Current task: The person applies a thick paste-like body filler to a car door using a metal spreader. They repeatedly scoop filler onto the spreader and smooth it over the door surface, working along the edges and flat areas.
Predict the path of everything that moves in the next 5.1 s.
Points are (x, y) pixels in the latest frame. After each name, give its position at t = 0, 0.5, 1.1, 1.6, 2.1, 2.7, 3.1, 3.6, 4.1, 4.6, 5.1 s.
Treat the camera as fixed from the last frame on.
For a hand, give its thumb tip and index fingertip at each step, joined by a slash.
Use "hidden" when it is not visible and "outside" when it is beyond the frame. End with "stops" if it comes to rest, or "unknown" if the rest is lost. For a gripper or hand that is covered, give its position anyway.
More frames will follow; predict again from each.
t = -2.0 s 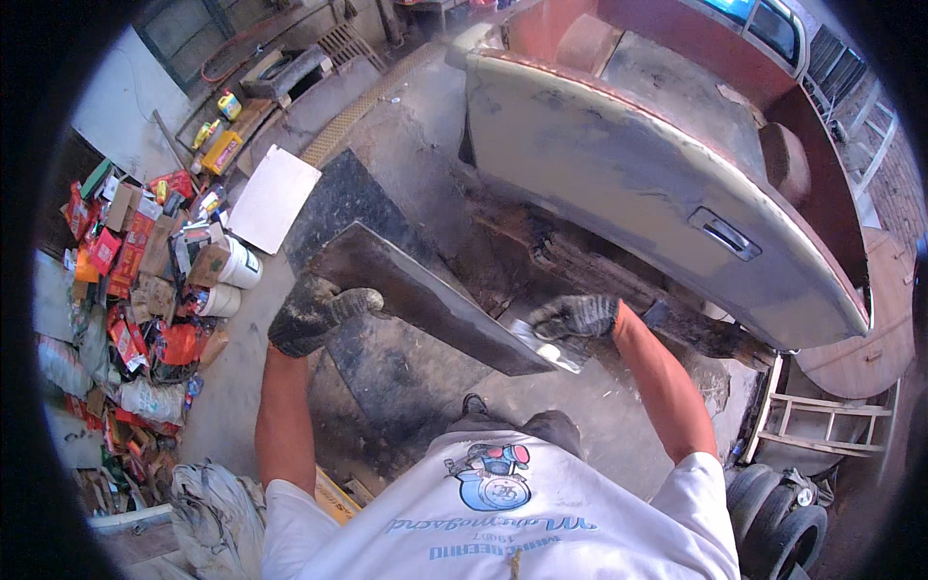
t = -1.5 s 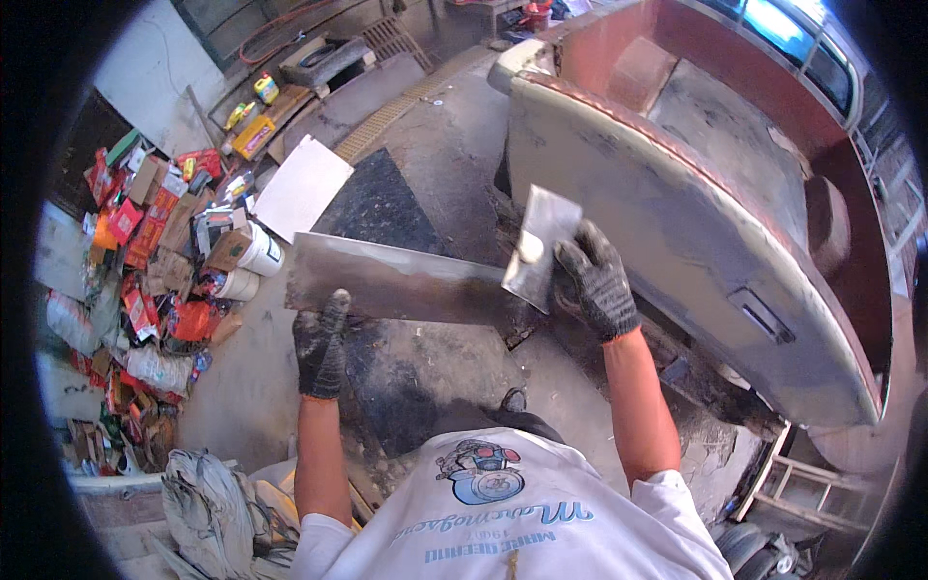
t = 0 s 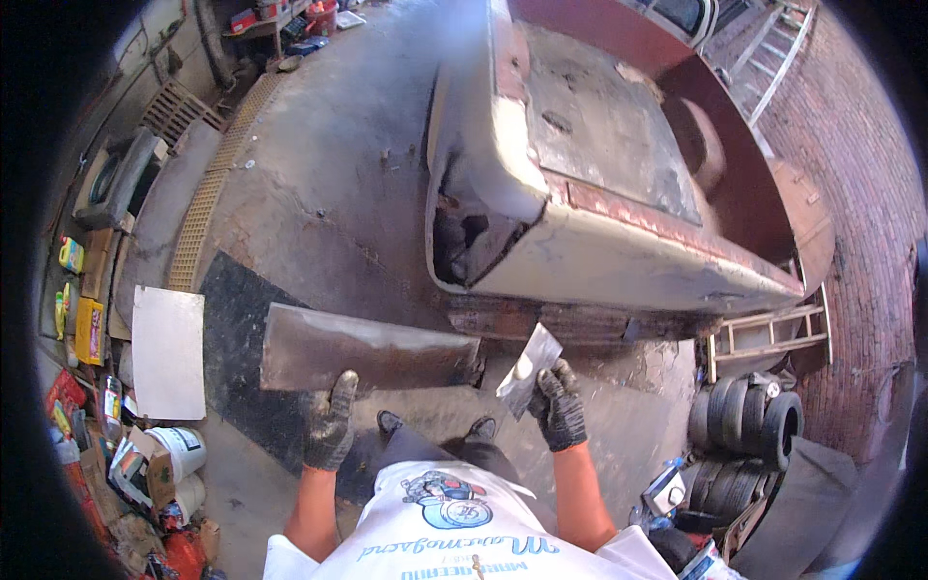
long dark metal scraper plate: (367, 352) (490, 368) (649, 384) (743, 363) (736, 368) (669, 386) (658, 405) (691, 418) (712, 430) (707, 433) (734, 424)
small metal spreader with filler: (528, 370) (602, 380) (684, 395) (711, 458) (726, 450) (757, 388) (763, 357) (764, 313) (763, 299) (763, 309) (754, 316)
left hand: (348, 375)/(347, 373) (448, 389)/(437, 371) (638, 416)/(646, 411) (741, 366)/(733, 362) (736, 373)/(730, 362) (675, 377)/(662, 375) (660, 396)/(651, 403) (693, 410)/(685, 421) (716, 429)/(710, 440) (711, 431)/(705, 444) (734, 414)/(729, 427)
right hand: (544, 371)/(543, 364) (610, 384)/(610, 384) (692, 400)/(688, 399) (715, 462)/(711, 463) (731, 453)/(728, 451) (760, 389)/(760, 388) (767, 359)/(765, 358) (767, 311)/(765, 313) (766, 297)/(764, 299) (765, 306)/(764, 308) (756, 317)/(753, 315)

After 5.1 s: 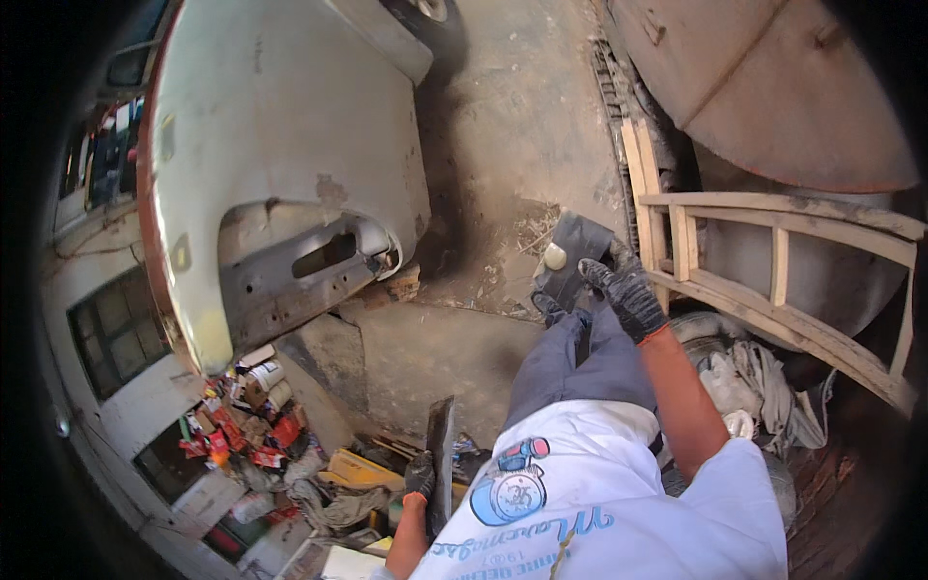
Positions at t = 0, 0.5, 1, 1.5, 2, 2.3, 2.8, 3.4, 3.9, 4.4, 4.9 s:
long dark metal scraper plate: (439, 461) (440, 412) (470, 419) (484, 421) (463, 411) (443, 401) (415, 401) (417, 436) (393, 444) (353, 417) (356, 414)
small metal spreader with filler: (571, 260) (584, 262) (541, 324) (542, 321) (545, 297) (493, 330) (395, 374) (322, 395) (279, 396) (290, 370) (263, 373)
left hand: (427, 450)/(431, 458) (427, 397)/(426, 401) (462, 424)/(463, 415) (473, 421)/(477, 425) (444, 416)/(452, 409) (440, 417)/(443, 412) (407, 407)/(415, 409) (410, 441)/(421, 442) (391, 446)/(402, 449) (347, 423)/(357, 423) (346, 413)/(351, 410)
right hand: (581, 263)/(584, 250) (596, 267)/(596, 254) (548, 326)/(550, 316) (553, 324)/(550, 320) (556, 299)/(554, 289) (512, 332)/(512, 333) (401, 383)/(397, 368) (315, 391)/(321, 387) (274, 396)/(280, 390) (286, 368)/(291, 363) (262, 368)/(260, 371)

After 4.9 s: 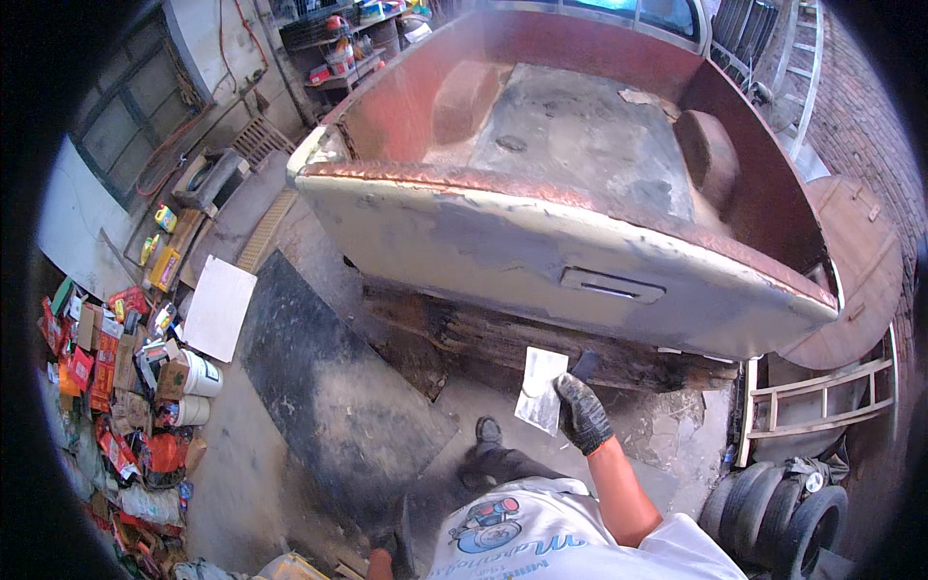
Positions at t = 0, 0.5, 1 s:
long dark metal scraper plate: (403, 534) (357, 454) (315, 395)
small metal spreader with filler: (541, 390) (508, 265) (459, 227)
left hand: (390, 526)/(386, 524) (344, 445)/(345, 452) (311, 398)/(307, 401)
right hand: (563, 380)/(556, 383) (518, 283)/(526, 256) (480, 256)/(478, 222)

